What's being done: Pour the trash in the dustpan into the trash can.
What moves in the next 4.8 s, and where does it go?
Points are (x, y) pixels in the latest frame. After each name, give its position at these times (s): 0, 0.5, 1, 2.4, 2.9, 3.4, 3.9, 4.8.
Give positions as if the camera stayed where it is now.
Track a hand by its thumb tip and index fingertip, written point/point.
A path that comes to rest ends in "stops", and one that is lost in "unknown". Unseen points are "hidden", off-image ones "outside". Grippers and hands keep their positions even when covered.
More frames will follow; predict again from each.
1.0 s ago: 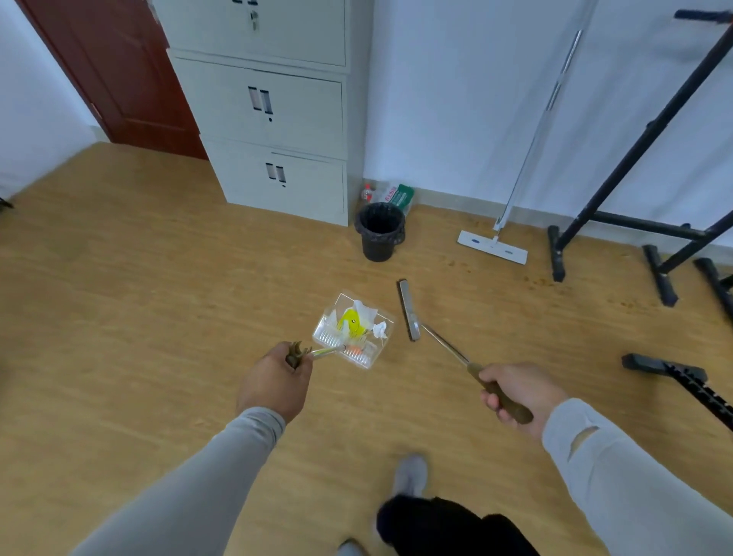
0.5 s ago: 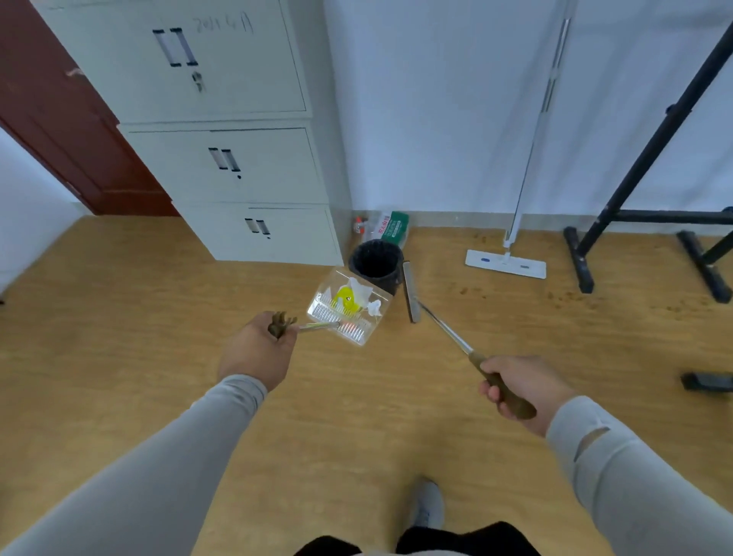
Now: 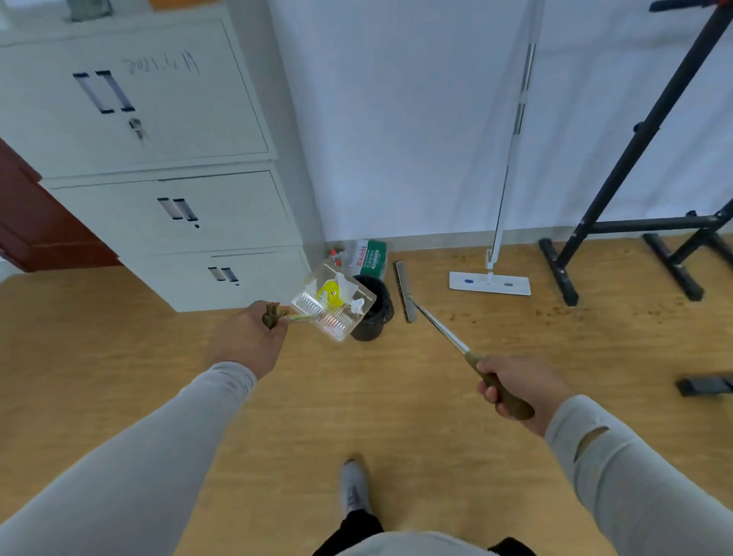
clear long-handled dustpan: (332, 303) (304, 245) (319, 238) (328, 238) stops
broom with metal pole and brown grip: (442, 329) (386, 280) (388, 268) (389, 274) stops
pile of yellow, white and orange trash scraps: (337, 295) (309, 242) (327, 239) (339, 258) (365, 311) stops
left hand: (283, 313)/(270, 317) (279, 255)/(273, 256) (305, 254)/(301, 251) (308, 266)/(317, 264) (310, 263)/(323, 264) (307, 263)/(321, 267) (305, 267)/(317, 272) (309, 271)/(319, 275)
right hand: (481, 370)/(475, 372) (409, 315)/(403, 316) (405, 301)/(399, 305) (402, 304)/(397, 306) (400, 305)/(394, 306) (400, 305)/(395, 308) stops

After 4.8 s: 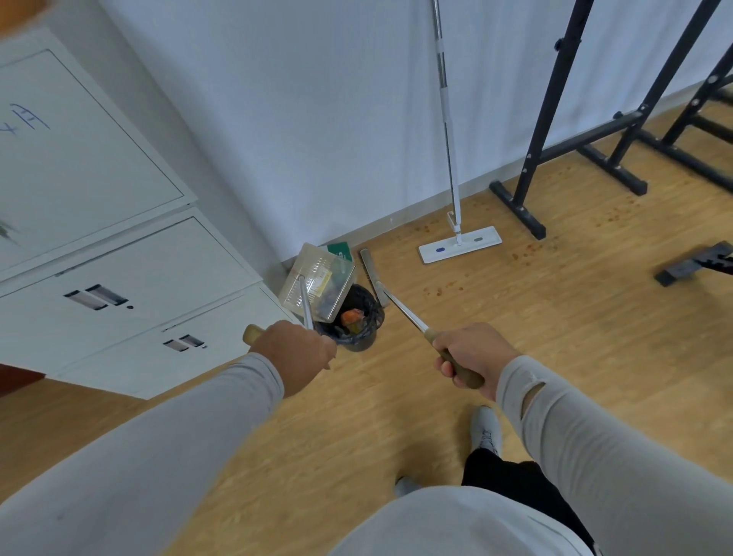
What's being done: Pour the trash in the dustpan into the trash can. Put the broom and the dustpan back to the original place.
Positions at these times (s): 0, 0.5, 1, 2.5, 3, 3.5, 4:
clear long-handled dustpan: (317, 285) (340, 263) (417, 235) (403, 213) stops
broom with metal pole and brown grip: (409, 313) (430, 269) (481, 178) (399, 147) (403, 151) (400, 137) (399, 139)
left hand: (306, 343)/(319, 340) (315, 248)/(301, 252) (366, 200)/(361, 211) (429, 202)/(414, 206) (430, 203)/(412, 203) (430, 201)/(412, 200) (427, 209)/(423, 203)
right hand: (439, 345)/(432, 351) (464, 282)/(450, 283) (497, 166)/(484, 181) (407, 137)/(411, 137) (413, 142)/(419, 142) (406, 125)/(413, 133) (405, 129)/(412, 134)

